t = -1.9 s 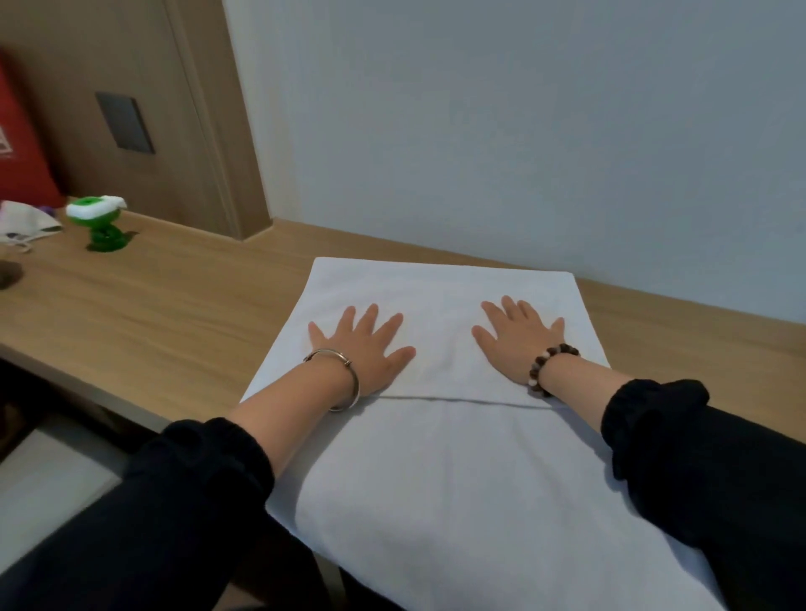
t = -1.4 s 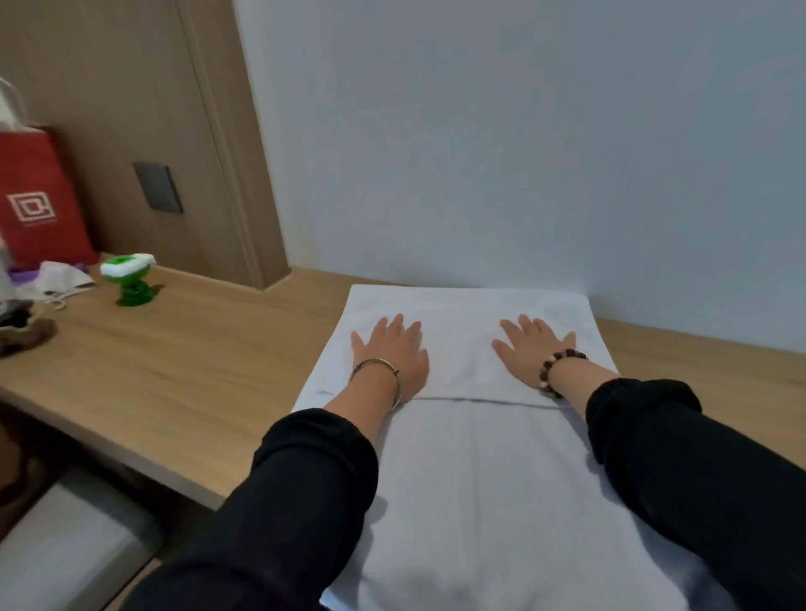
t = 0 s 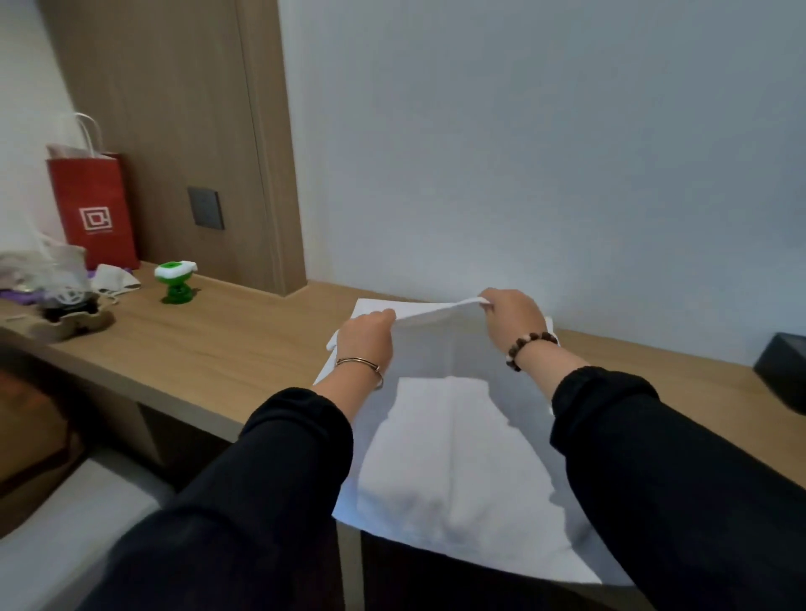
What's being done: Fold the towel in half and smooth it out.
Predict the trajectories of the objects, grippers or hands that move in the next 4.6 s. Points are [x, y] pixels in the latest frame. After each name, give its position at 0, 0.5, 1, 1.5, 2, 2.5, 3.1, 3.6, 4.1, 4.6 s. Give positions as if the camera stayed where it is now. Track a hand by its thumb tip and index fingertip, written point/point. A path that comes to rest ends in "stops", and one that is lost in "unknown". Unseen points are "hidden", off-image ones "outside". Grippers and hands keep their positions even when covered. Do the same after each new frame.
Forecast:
white towel: [451, 422] [445, 427] [443, 376] [446, 365] [439, 370] [446, 370] [436, 373] [439, 378] [430, 380] [423, 362]
left hand: [372, 334]/[386, 327] [381, 452]/[390, 426] [402, 396]/[406, 367] [376, 383]/[392, 374] [377, 392]/[382, 369] [328, 390]/[349, 392] [411, 414]/[407, 379] [383, 402]/[391, 405] [442, 447]/[436, 406] [421, 409]/[426, 385]
right hand: [490, 297]/[486, 303] [496, 448]/[485, 420] [476, 390]/[474, 364] [482, 381]/[482, 359] [525, 381]/[487, 353] [509, 412]/[489, 383] [522, 402]/[489, 378] [521, 430]/[505, 397] [546, 428]/[506, 404] [535, 383]/[523, 368]

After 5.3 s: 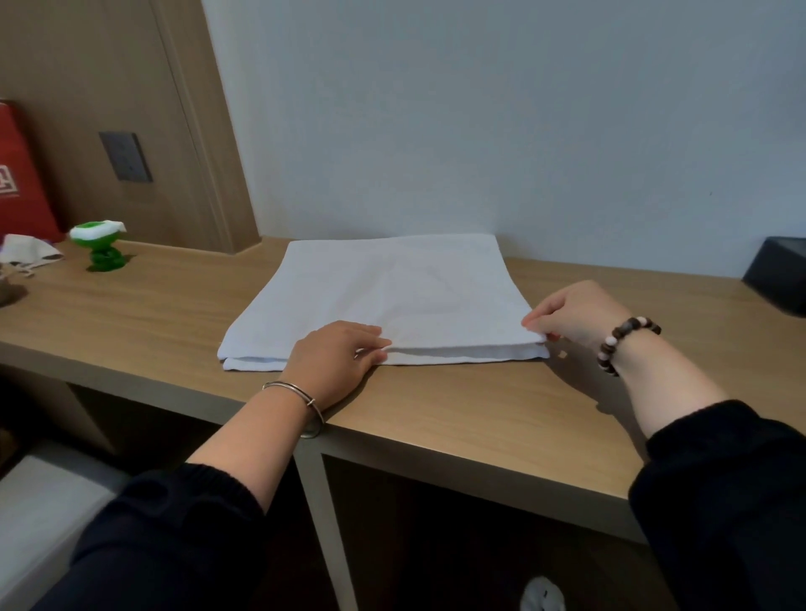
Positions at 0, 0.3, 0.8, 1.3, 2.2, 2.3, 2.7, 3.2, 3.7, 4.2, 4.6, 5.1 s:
left hand: [387, 343]/[392, 335] [386, 345]/[392, 338] [368, 335]/[375, 342] [399, 365]/[388, 367] [396, 363]/[388, 367] [391, 361]/[388, 369] [386, 352]/[386, 365] [406, 371]/[403, 372] [411, 373]/[407, 376] [401, 355]/[403, 367] [407, 374]/[403, 379] [406, 375]/[404, 376]
right hand: [528, 326]/[524, 328] [534, 334]/[525, 334] [534, 335]/[516, 342] [540, 335]/[532, 337] [537, 341]/[533, 354] [537, 341]/[536, 352] [538, 338]/[536, 351] [565, 323]/[540, 327] [486, 301]/[473, 285] [451, 341]/[442, 317] [460, 368]/[458, 358] [469, 357]/[471, 369]

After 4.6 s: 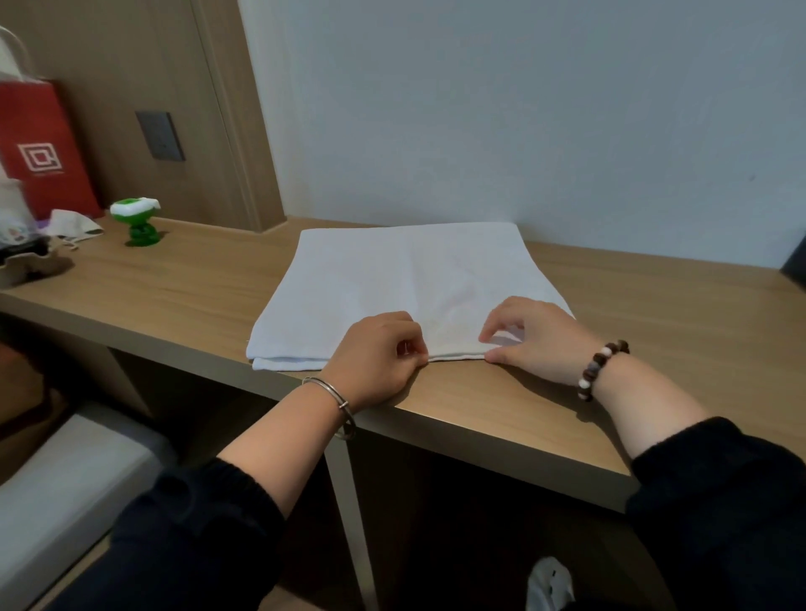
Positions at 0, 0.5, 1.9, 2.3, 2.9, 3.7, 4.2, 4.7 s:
left hand: [426, 351]/[422, 356] [425, 352]/[423, 353] [517, 378]/[523, 337] [516, 378]/[522, 337] [429, 353]/[436, 316] [282, 365]/[274, 332] [292, 369]/[262, 327] [290, 363]/[257, 322]
right hand: [479, 348]/[477, 338] [487, 337]/[489, 349] [567, 327]/[593, 348] [568, 329]/[583, 348] [600, 316]/[600, 304] [324, 330]/[313, 327] [291, 342]/[299, 349] [306, 338]/[295, 344]

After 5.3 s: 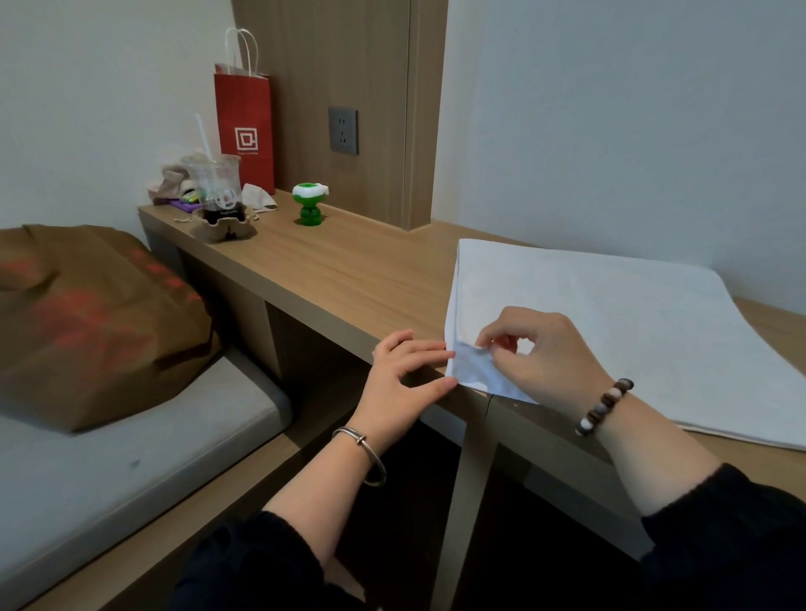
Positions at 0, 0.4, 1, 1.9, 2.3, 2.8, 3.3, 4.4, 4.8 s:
white towel: [611, 333] [610, 333] [611, 334] [623, 333] [613, 334] [606, 331] [593, 348] stops
left hand: [453, 374]/[455, 348] [451, 380]/[453, 355] [450, 382]/[454, 352] [456, 355]/[460, 345] [438, 342]/[443, 340] [572, 366]/[560, 333] [556, 336]/[532, 316] [556, 347]/[541, 315] [545, 345]/[524, 315]
right hand: [497, 345]/[478, 348] [514, 328]/[493, 328] [485, 370]/[468, 376] [584, 392]/[567, 400] [631, 406]/[621, 401] [707, 388]/[725, 420] [664, 395]/[702, 424] [638, 373]/[650, 347] [678, 417]/[677, 377]

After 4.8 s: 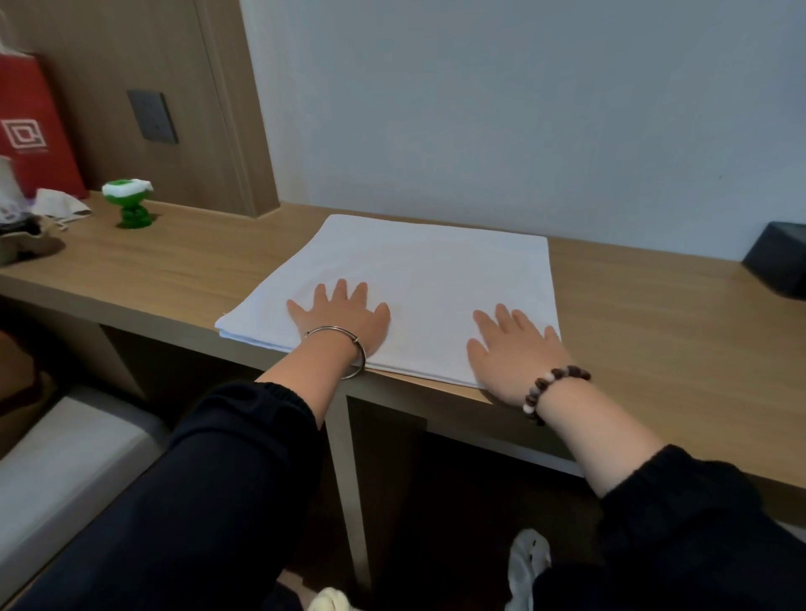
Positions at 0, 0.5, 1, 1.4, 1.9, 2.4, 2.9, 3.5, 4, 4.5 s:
white towel: [416, 299] [400, 301] [405, 306] [407, 305] [439, 313] [428, 319] [430, 329] [438, 330] [424, 337] [465, 321]
left hand: [378, 301]/[362, 279] [380, 289]/[363, 278] [415, 307]/[398, 277] [401, 304]/[389, 277] [431, 304]/[421, 316] [369, 287]/[357, 266] [367, 287]/[350, 267] [370, 249]/[361, 235] [365, 265]/[374, 250] [372, 263]/[355, 279]
right hand: [474, 335]/[477, 305] [471, 330]/[481, 345] [489, 265]/[501, 255] [459, 289]/[469, 271] [506, 307]/[512, 290] [464, 281]/[480, 265] [420, 249]/[430, 237] [425, 248]/[431, 236] [426, 241]/[434, 234] [445, 286]/[437, 269]

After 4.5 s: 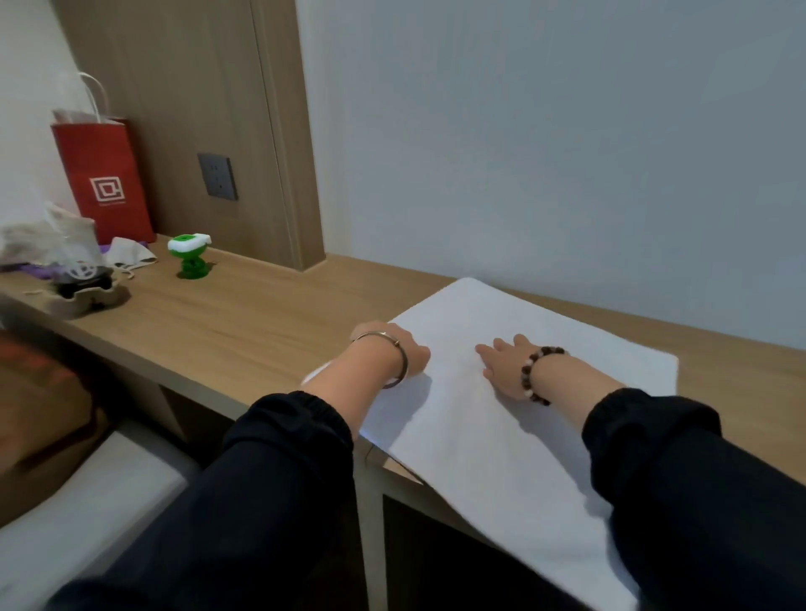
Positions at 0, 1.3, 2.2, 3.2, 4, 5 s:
white towel: [510, 409] [497, 413] [487, 390] [503, 411] [473, 347] [489, 356]
left hand: [415, 342]/[396, 354] [427, 346]/[424, 321] [426, 344]/[414, 317] [395, 382]/[382, 377] [361, 301]/[380, 289] [331, 363]/[354, 350]
right hand: [489, 367]/[481, 345] [495, 308]/[496, 298] [504, 276]/[512, 275] [600, 381]/[591, 372] [570, 317]/[559, 300] [662, 373]/[641, 377]

